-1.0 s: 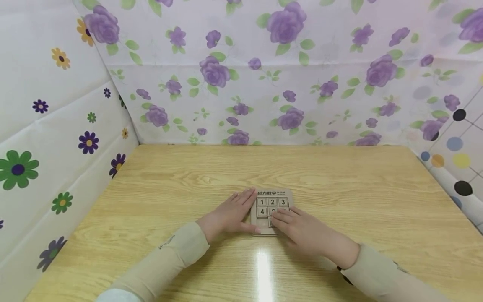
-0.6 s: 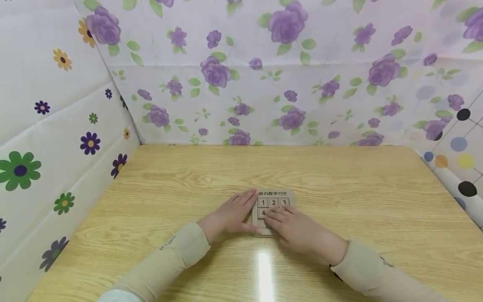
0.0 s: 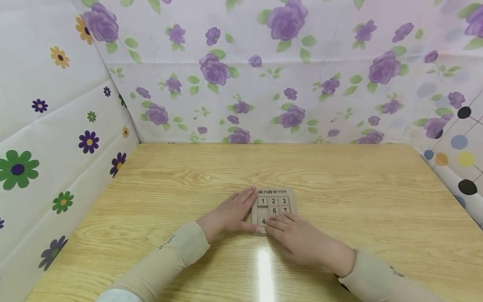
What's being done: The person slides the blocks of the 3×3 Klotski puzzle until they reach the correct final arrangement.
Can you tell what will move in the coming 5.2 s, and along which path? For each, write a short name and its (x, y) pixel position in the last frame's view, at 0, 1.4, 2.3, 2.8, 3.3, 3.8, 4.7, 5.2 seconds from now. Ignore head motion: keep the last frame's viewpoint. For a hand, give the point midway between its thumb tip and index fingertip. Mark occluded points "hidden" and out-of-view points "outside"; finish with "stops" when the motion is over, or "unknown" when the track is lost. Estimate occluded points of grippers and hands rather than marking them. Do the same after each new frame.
wooden number 5 tile: hidden (274, 221) (274, 210) (274, 210) (274, 210) (274, 210) (275, 213) (283, 214)
wooden number 7 tile: (285, 211) (285, 211) (285, 211) (285, 211) (285, 211) (286, 221) hidden hidden
wooden number 8 tile: hidden hidden (285, 221) (275, 222) stops
right hand: (269, 232) (275, 229) (286, 228) (274, 228) (283, 220) (287, 228) (273, 221) (280, 221)

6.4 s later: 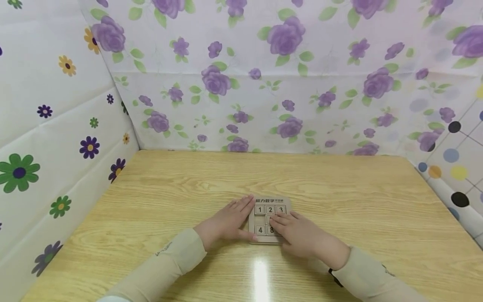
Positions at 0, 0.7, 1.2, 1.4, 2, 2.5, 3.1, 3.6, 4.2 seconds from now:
wooden number 4 tile: (260, 230) (260, 227) (259, 219) stops
wooden number 5 tile: hidden hidden (281, 219) (281, 219) (281, 219) (281, 219) (281, 219) (281, 219) (282, 230)
wooden number 7 tile: hidden hidden hidden hidden hidden (282, 230) (271, 229) stops
wooden number 8 tile: (272, 230) (271, 230) (271, 230) (271, 230) (260, 230) stops
right hand: (273, 229) (263, 234) (267, 233) (273, 239) (262, 239) (280, 240) (273, 240) (279, 230) (282, 239)

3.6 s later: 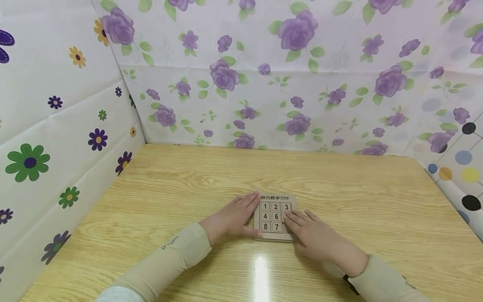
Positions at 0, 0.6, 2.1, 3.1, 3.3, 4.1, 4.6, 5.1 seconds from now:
wooden number 4 tile: (265, 216) (265, 216) (265, 216) (269, 216) (276, 216) stops
wooden number 6 tile: (276, 216) (276, 216) (287, 217) hidden hidden (288, 216) stops
wooden number 5 tile: (287, 217) (288, 228) hidden hidden hidden hidden hidden hidden
wooden number 8 tile: (266, 226) (266, 226) (266, 226) (266, 226) (266, 226) (265, 221) (266, 216) (266, 216)
right hand: (284, 228) (288, 237) (283, 228) (270, 229) (276, 228) (268, 233) (272, 230) (275, 235)

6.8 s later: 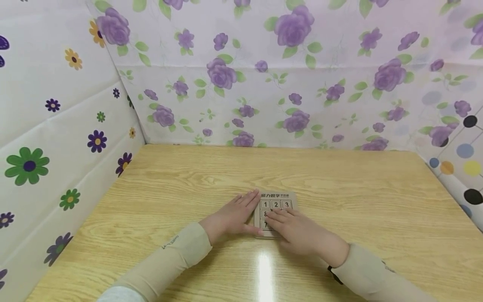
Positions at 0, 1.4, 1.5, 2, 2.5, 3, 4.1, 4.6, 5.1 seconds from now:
wooden number 4 tile: hidden hidden hidden (276, 225) (271, 225) (266, 224) stops
wooden number 7 tile: (266, 225) (266, 219) (266, 217) (266, 214) (266, 214) (266, 214) (266, 214) (275, 214) (276, 213)
wooden number 8 tile: (266, 214) (277, 213) (277, 213) (277, 213) (277, 213) (276, 216) hidden hidden hidden
right hand: (270, 226) (269, 231) (269, 229) (275, 231) (275, 237) (275, 227) (270, 228) (274, 225) (273, 233)

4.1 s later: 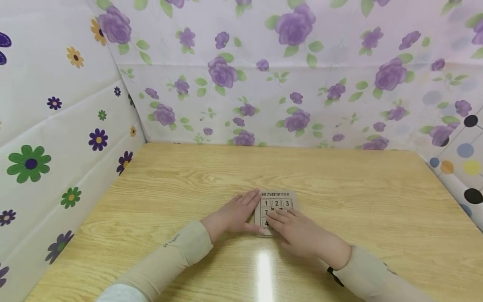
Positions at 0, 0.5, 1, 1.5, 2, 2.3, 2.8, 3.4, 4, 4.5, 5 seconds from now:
wooden number 4 tile: (266, 223) (266, 223) (266, 223) (266, 213) stops
wooden number 5 tile: hidden hidden hidden hidden hidden hidden hidden hidden (289, 223) (278, 224) (278, 223)
wooden number 7 tile: (266, 213) (275, 213) stops
wooden number 8 tile: hidden hidden hidden hidden hidden (277, 223) (266, 223) stops
right hand: (270, 227) (275, 224) (274, 232) (270, 225) (275, 227) (278, 231) (270, 231) (279, 225) (288, 232) (279, 232) (286, 222)

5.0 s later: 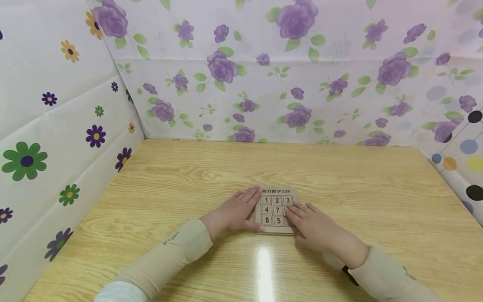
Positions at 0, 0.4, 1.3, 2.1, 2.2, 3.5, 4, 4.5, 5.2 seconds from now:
wooden number 6 tile: (288, 211) (289, 219) hidden (290, 222) hidden hidden hidden hidden hidden
wooden number 7 tile: (278, 210) (278, 210) (278, 211) (289, 210) (289, 210) (289, 211) (289, 211) hidden hidden
wooden number 8 tile: (267, 221) (267, 221) (267, 221) (267, 221) (267, 221) (267, 221) (267, 219) (266, 211) (267, 210)
right hand: (287, 219) (288, 227) (278, 220) (286, 219) (284, 219) (275, 227) (269, 229) (268, 220) (273, 221)

